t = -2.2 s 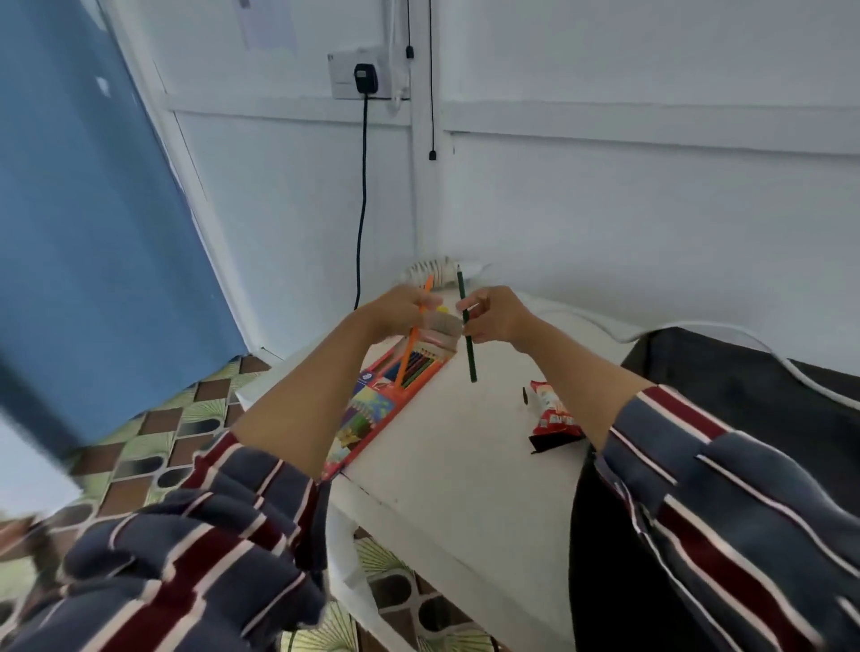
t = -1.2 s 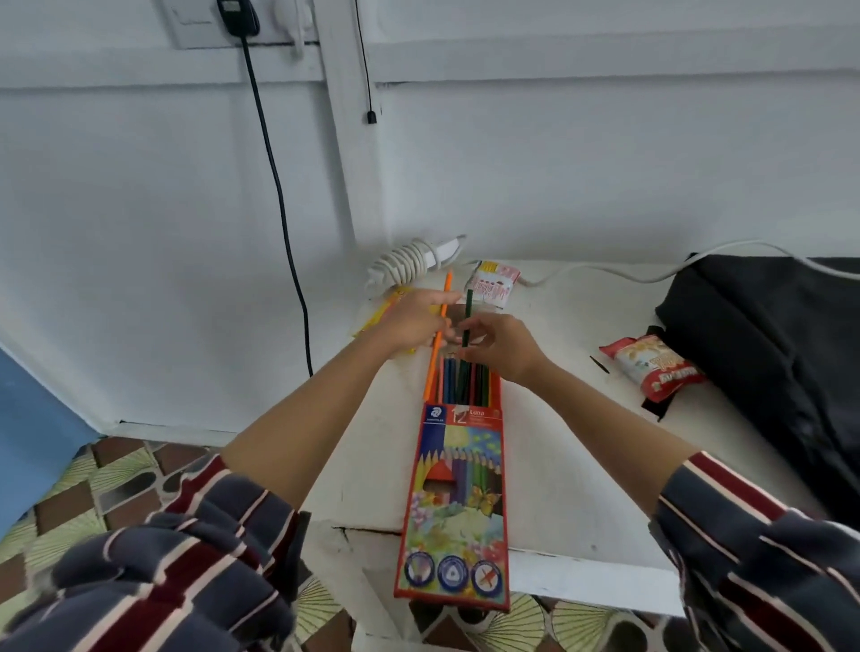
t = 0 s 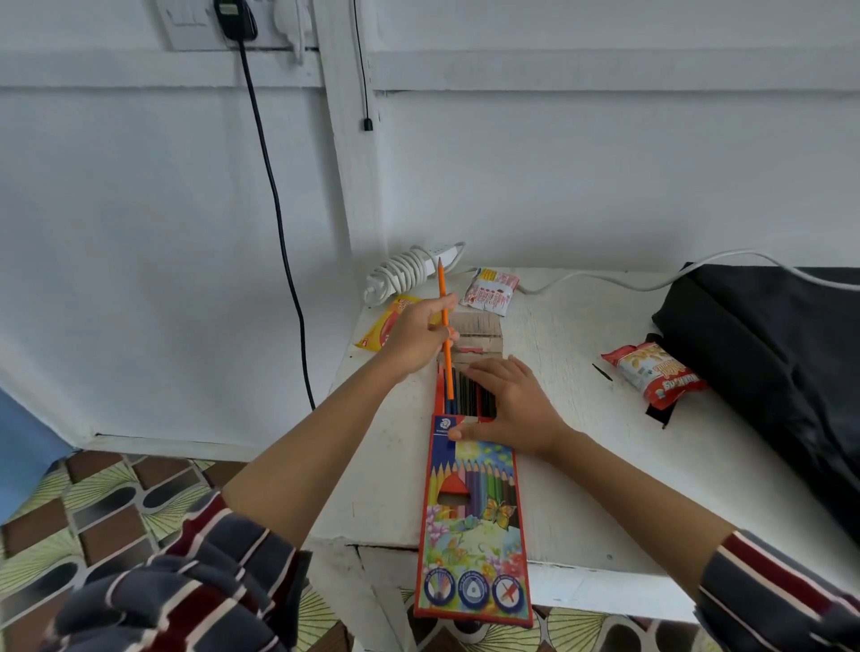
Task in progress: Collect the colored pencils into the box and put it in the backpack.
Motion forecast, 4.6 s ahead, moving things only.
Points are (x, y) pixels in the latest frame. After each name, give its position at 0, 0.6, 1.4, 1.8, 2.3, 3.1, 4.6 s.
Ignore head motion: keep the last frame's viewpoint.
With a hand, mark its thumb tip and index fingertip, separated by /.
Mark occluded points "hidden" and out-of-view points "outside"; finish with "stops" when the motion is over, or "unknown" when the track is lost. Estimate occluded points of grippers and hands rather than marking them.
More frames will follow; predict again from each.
orange pencil: (446, 332) (467, 370) (464, 398) (464, 398) (464, 398) hidden hidden
left hand: (452, 331)/(453, 290) (472, 361)/(477, 340) (451, 354)/(462, 336) (453, 363)/(463, 347) (499, 316)/(507, 307) outside outside
right hand: (447, 435)/(457, 366) (452, 431)/(474, 333) (449, 427)/(452, 372) (451, 427)/(454, 364) (518, 332)/(511, 313) outside outside

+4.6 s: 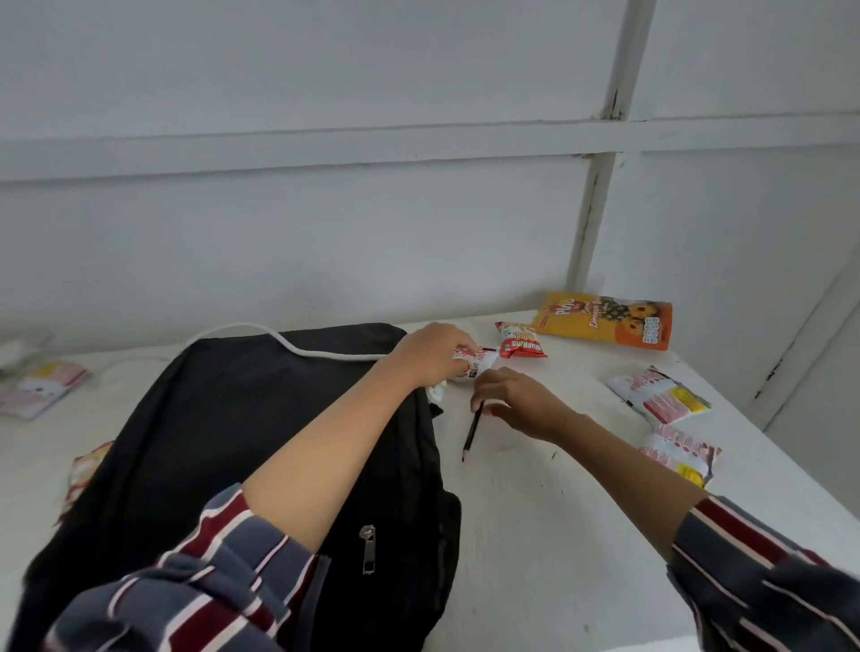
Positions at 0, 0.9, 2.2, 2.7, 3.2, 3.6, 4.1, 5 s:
black pencil: (474, 423) (105, 344) outside outside outside outside outside outside
white and red snack packet: (472, 362) (379, 409) hidden hidden hidden hidden hidden hidden
left hand: (466, 360)/(479, 345) (39, 396)/(60, 349) outside outside outside outside outside outside
right hand: (482, 410)/(472, 409) (115, 341)/(85, 343) outside outside outside outside outside outside

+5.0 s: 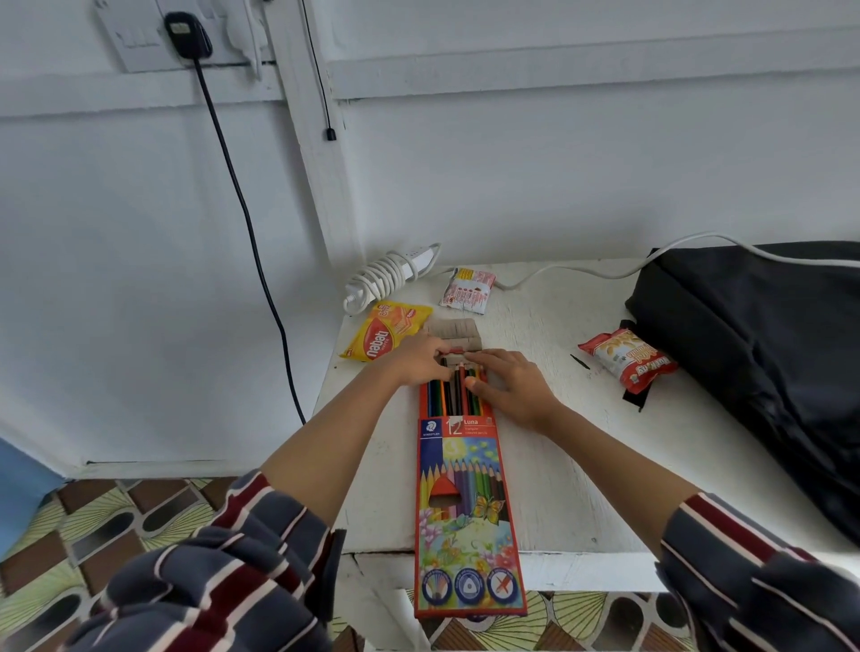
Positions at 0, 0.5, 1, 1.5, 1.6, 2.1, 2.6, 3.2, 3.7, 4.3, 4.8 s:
red colored-pencil box: (464, 487) (464, 486) (466, 485) (467, 486) (466, 486) (469, 490) (468, 489) (467, 487) (471, 487) (427, 441) (426, 406)
left hand: (454, 375)/(451, 346) (455, 373)/(453, 346) (456, 373)/(449, 339) (448, 356)/(448, 334) (450, 355)/(447, 332) (459, 374)/(455, 351) (455, 379)/(455, 358) (437, 364)/(437, 350) (455, 437)/(445, 396) (459, 413)/(439, 373) (444, 439)/(453, 350)
right hand: (463, 380)/(467, 351) (453, 394)/(456, 356) (454, 396)/(455, 355) (454, 399)/(456, 357) (456, 400)/(456, 358) (457, 401)/(455, 357) (455, 400)/(456, 357) (470, 335)/(475, 314) (465, 343)/(462, 318) (513, 354)/(493, 345) (500, 370)/(506, 328)

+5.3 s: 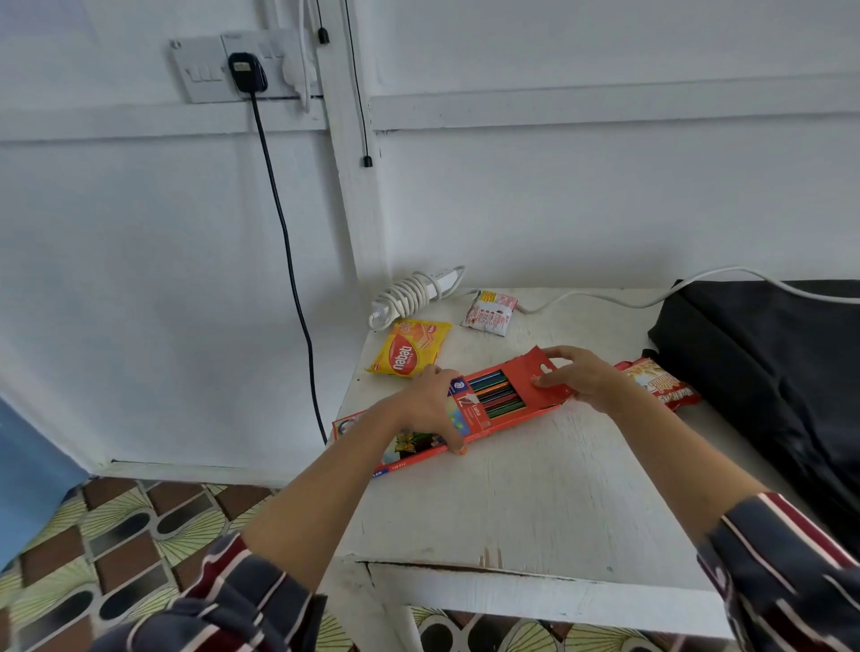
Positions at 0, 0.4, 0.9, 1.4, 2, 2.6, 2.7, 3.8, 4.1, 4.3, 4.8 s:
red colored-pencil box: (453, 413) (456, 408) (453, 409) (452, 410) (450, 408) (449, 406) (449, 406) (503, 395) (643, 365) (779, 383) outside
left hand: (469, 448)/(461, 377) (472, 441)/(467, 367) (481, 438)/(476, 362) (483, 440)/(477, 363) (489, 431)/(483, 355) (492, 431)/(485, 352) (492, 430)/(486, 351) (488, 446)/(501, 354) (623, 417)/(641, 322) (788, 441)/(787, 371) outside
right hand: (532, 385)/(535, 359) (540, 386)/(539, 364) (513, 390)/(518, 364) (510, 389)/(511, 350) (509, 375)/(506, 359) (505, 374)/(505, 358) (504, 375)/(505, 357) (556, 387)/(544, 370) (706, 378)/(706, 349) outside outside

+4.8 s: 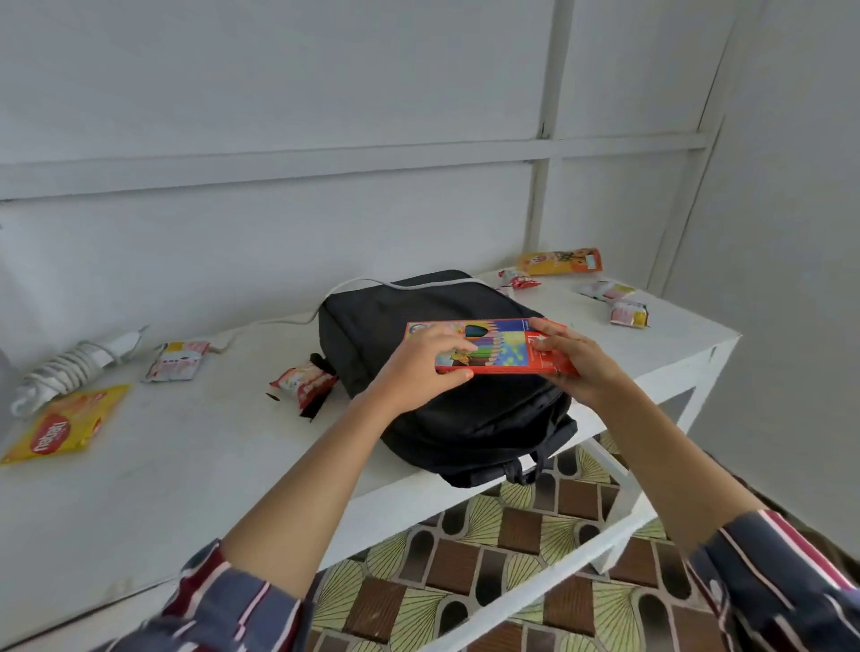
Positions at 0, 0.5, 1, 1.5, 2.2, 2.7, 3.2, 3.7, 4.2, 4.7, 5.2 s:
red colored-pencil box: (489, 347) (558, 339) (592, 312) (564, 366) (548, 374) (538, 368) (535, 333) (486, 316) stops
black backpack: (443, 376) (443, 376) (449, 376) (437, 380) (430, 381) (423, 382) (426, 376) (435, 382) stops
left hand: (469, 371)/(473, 343) (526, 416)/(523, 378) (439, 374)/(461, 353) (459, 394)/(462, 381) (414, 347)/(445, 322) (438, 361)/(455, 347) (461, 307)/(457, 301) (441, 288)/(449, 281) (433, 288)/(447, 277) stops
right hand: (531, 340)/(526, 322) (601, 331)/(597, 317) (639, 310)/(635, 296) (603, 351)/(588, 333) (588, 357)/(570, 341) (580, 355)/(568, 340) (561, 336)/(561, 323) (484, 315)/(498, 303) (487, 357)/(483, 341) (481, 337)/(474, 316) (476, 336)/(469, 312)

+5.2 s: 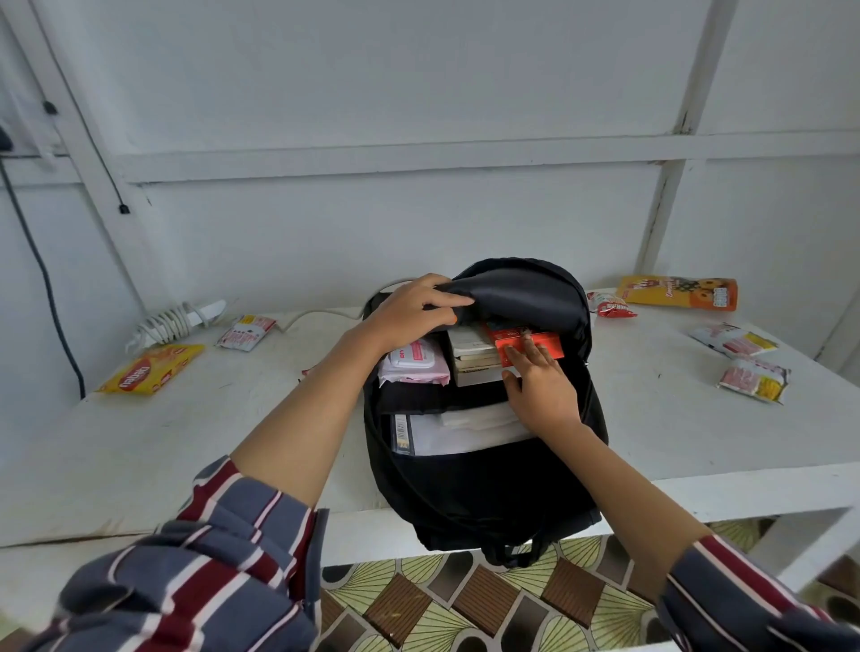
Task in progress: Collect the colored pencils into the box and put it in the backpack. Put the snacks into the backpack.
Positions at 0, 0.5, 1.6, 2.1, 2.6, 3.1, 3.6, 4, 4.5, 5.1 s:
black backpack: (485, 407) (474, 414) (407, 364) (407, 364) (407, 364) (407, 364) (407, 364) (407, 364) (407, 364) (433, 384)
yellow pineapple biscuit pouch: (677, 292) hidden (697, 284) (678, 293) (673, 304) (677, 310) (691, 286) (699, 286) (635, 336) (565, 423)
left hand: (453, 312)/(476, 301) (513, 282)/(500, 315) (684, 284)/(681, 276) (645, 306)/(658, 284) (678, 306)/(664, 309) (671, 296)/(640, 278) (690, 272)/(667, 266) (698, 281)/(691, 254) (618, 314)/(624, 301) (466, 491)/(477, 451)
right hand: (508, 369)/(509, 339) (571, 400)/(555, 392) (712, 301)/(718, 290) (690, 304)/(698, 291) (692, 306)/(701, 298) (690, 296)/(703, 293) (719, 272)/(729, 256) (739, 279)/(737, 255) (678, 329)/(668, 301) (602, 431)/(589, 383)

